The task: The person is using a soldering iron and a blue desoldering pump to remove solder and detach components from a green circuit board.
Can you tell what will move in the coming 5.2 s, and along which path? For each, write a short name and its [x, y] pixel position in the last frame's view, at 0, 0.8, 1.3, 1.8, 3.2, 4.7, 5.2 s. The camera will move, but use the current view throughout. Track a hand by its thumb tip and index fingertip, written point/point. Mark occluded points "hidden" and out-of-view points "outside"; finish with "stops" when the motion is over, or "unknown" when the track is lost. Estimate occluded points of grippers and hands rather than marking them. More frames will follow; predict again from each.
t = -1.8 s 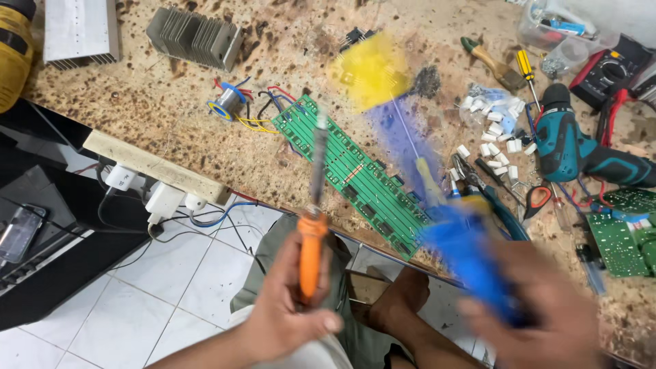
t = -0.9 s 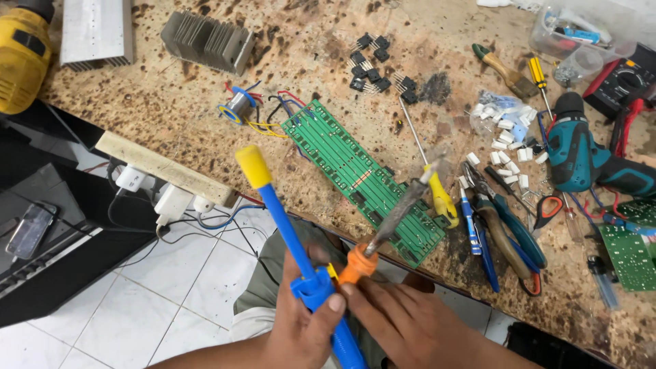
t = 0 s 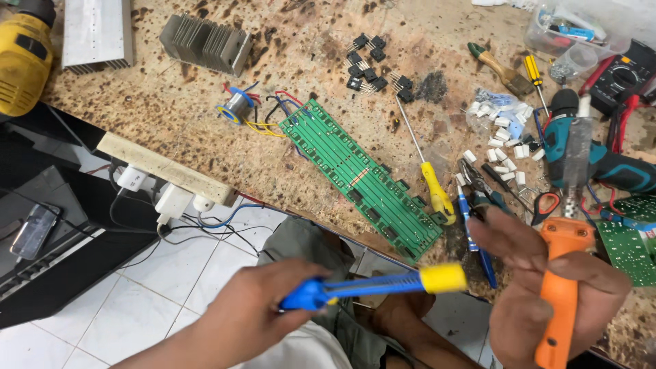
orange-handled soldering iron: [567, 236] [526, 238] [503, 239] [515, 297] [462, 218] [490, 309] [480, 308]
blue and yellow desoldering pump: [308, 295] [387, 317] [291, 210] [332, 226] [370, 238] [371, 249] [370, 249]
long green circuit board: [359, 178] [359, 178] [359, 178] [359, 178] [359, 157] [371, 170] [371, 170]
left hand: [318, 306]/[329, 279] [384, 293]/[384, 272] [305, 227]/[302, 219] [358, 236]/[352, 222] [393, 251]/[391, 235] [390, 258]/[383, 239] [388, 256]/[381, 241]

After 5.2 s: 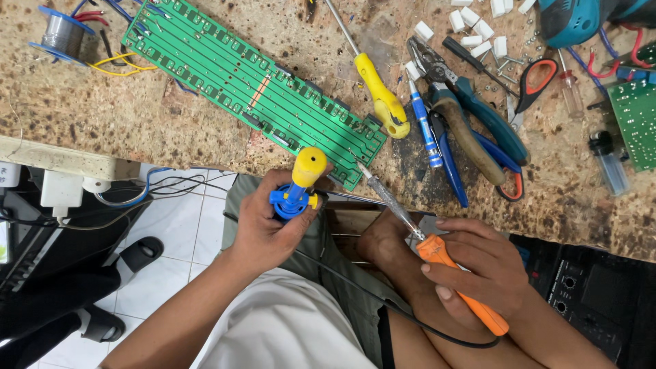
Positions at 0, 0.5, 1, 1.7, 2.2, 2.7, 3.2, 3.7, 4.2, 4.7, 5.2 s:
orange-handled soldering iron: [433, 249] [423, 254] [422, 255] [426, 253] [425, 251] [426, 250] [426, 251] [426, 255] [562, 256] [460, 269] [402, 278]
blue and yellow desoldering pump: [290, 200] [284, 199] [114, 118] [248, 50] [282, 47] [294, 46] [305, 46] [321, 40] [272, 273] [335, 298] [380, 299]
left hand: [317, 203]/[303, 186] [315, 206]/[302, 188] [60, 155]/[166, 90] [246, 60]/[257, 21] [207, 47]/[312, 12] [260, 75]/[315, 13] [280, 70]/[323, 4] [291, 71]/[349, 34] [305, 292]/[304, 264] [325, 312]/[328, 284] [367, 299]/[367, 280]
right hand: [446, 285]/[427, 271] [431, 284]/[425, 277] [431, 295]/[425, 277] [438, 285]/[428, 277] [434, 281]/[427, 277] [434, 278]/[428, 276] [437, 279]/[429, 277] [435, 291]/[428, 279] [535, 278]/[508, 245] [498, 350]/[454, 299] [406, 322]/[405, 287]

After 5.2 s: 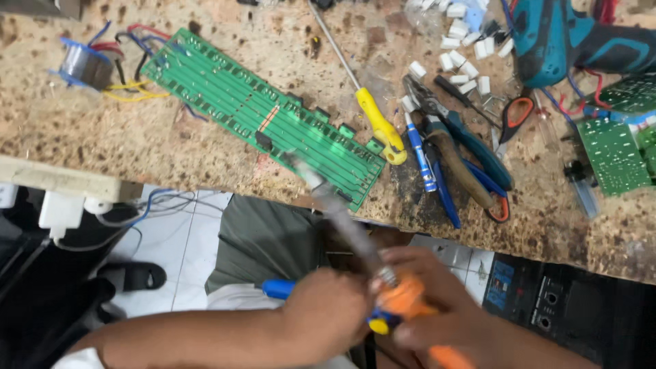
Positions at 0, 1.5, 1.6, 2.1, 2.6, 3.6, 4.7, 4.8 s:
orange-handled soldering iron: [402, 294] [421, 249] [419, 250] [425, 246] [435, 240] [433, 241] [526, 249] [477, 258]
blue and yellow desoldering pump: [377, 316] [295, 227] [293, 226] [289, 218] [131, 114] [279, 59] [312, 314] [330, 326]
left hand: [364, 317]/[365, 298] [307, 214]/[308, 211] [306, 214]/[309, 210] [305, 211]/[301, 205] [56, 148]/[161, 77] [259, 59]/[291, 51] [328, 334]/[321, 308] [333, 347]/[333, 309]
right hand: [406, 336]/[405, 302] [433, 289]/[417, 277] [430, 289]/[415, 276] [440, 286]/[422, 274] [455, 274]/[431, 272] [454, 276]/[433, 276] [521, 331]/[516, 285] [487, 354]/[480, 304]

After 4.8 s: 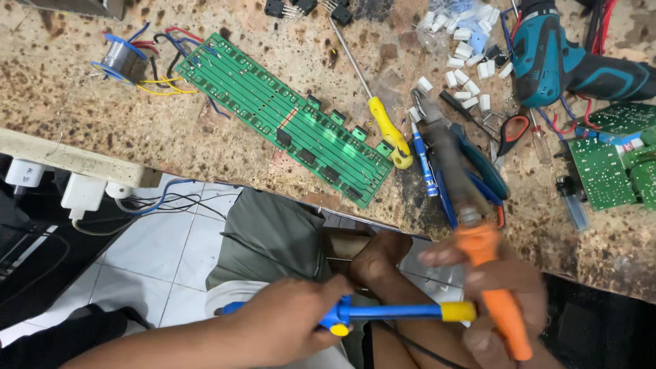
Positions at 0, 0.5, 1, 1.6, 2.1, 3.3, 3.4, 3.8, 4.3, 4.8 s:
orange-handled soldering iron: [478, 241] [390, 269] [443, 189] [430, 193] [434, 159] [462, 265] [452, 288] [428, 236] [422, 226] [419, 228]
blue and yellow desoldering pump: [336, 313] [386, 322] [286, 225] [255, 156] [207, 109] [93, 159] [105, 136] [233, 68] [268, 68] [272, 76]
long green circuit board: [287, 119] [287, 119] [287, 119] [310, 129] [309, 125] [292, 141] stops
left hand: [338, 332]/[339, 297] [365, 327]/[364, 318] [312, 239]/[315, 222] [285, 158]/[292, 141] [236, 113]/[221, 59] [67, 156]/[80, 178] [84, 126]/[96, 154] [244, 97]/[209, 40] [269, 94]/[245, 43] [271, 105]/[257, 54]
right hand: [486, 326]/[480, 281] [403, 315]/[378, 277] [402, 241]/[427, 220] [397, 217]/[412, 187] [378, 191]/[406, 178] [460, 273]/[459, 240] [463, 289]/[457, 260] [435, 268]/[429, 242] [434, 254]/[427, 236] [428, 262]/[423, 230]

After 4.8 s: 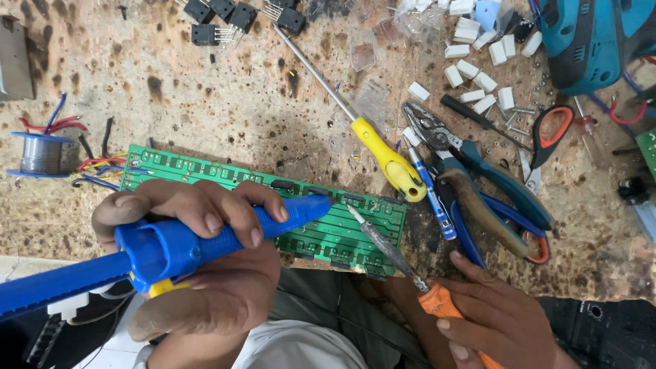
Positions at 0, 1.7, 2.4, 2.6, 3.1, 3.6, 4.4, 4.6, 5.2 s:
orange-handled soldering iron: [436, 299] [547, 294] [369, 366] [360, 358] [425, 303] [410, 281] [421, 273] [418, 272] [422, 266]
blue and yellow desoldering pump: [157, 253] outside [378, 364] [297, 352] outside outside [36, 209] [60, 206] [77, 201]
left hand: [149, 334]/[132, 212] outside outside/[364, 363] outside/[382, 361] outside unknown
right hand: [453, 342]/[441, 309] [548, 347]/[519, 309] outside/[350, 356] [367, 366]/[343, 336] [464, 351]/[429, 326] [445, 316]/[415, 298] [458, 309]/[430, 296] [461, 302]/[427, 286] [462, 290]/[435, 269]

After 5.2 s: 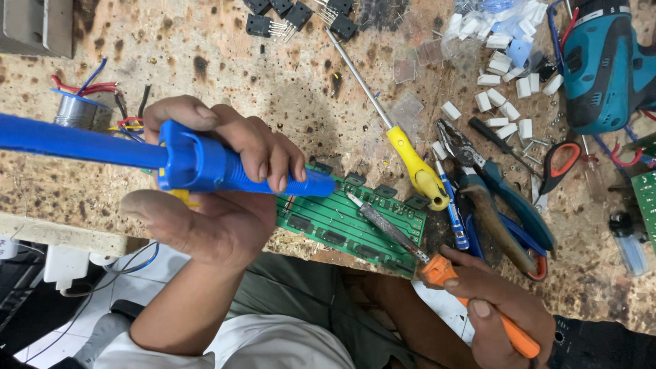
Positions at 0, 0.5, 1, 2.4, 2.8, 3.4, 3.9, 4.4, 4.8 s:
orange-handled soldering iron: [438, 271] [442, 263] [450, 256] [428, 292] [426, 292] [424, 290] [425, 292] [512, 315] [485, 303]
blue and yellow desoldering pump: [193, 161] outside [269, 226] [218, 251] outside [166, 211] [197, 200] outside outside
long green circuit board: [295, 197] [295, 197] [294, 196] [286, 209] stops
left hand: [127, 211]/[204, 127] [160, 297]/[111, 226] [263, 247]/[267, 201] [257, 251]/[237, 233] outside/[2, 226] [93, 297]/[178, 182] [148, 265]/[208, 176] outside outside
right hand: [475, 295]/[449, 275] [484, 290]/[462, 270] [496, 276]/[475, 260] [459, 328]/[433, 310] [454, 327]/[432, 306] [453, 323]/[428, 301] [455, 326]/[428, 310] [510, 334]/[472, 292] [507, 350]/[481, 301]

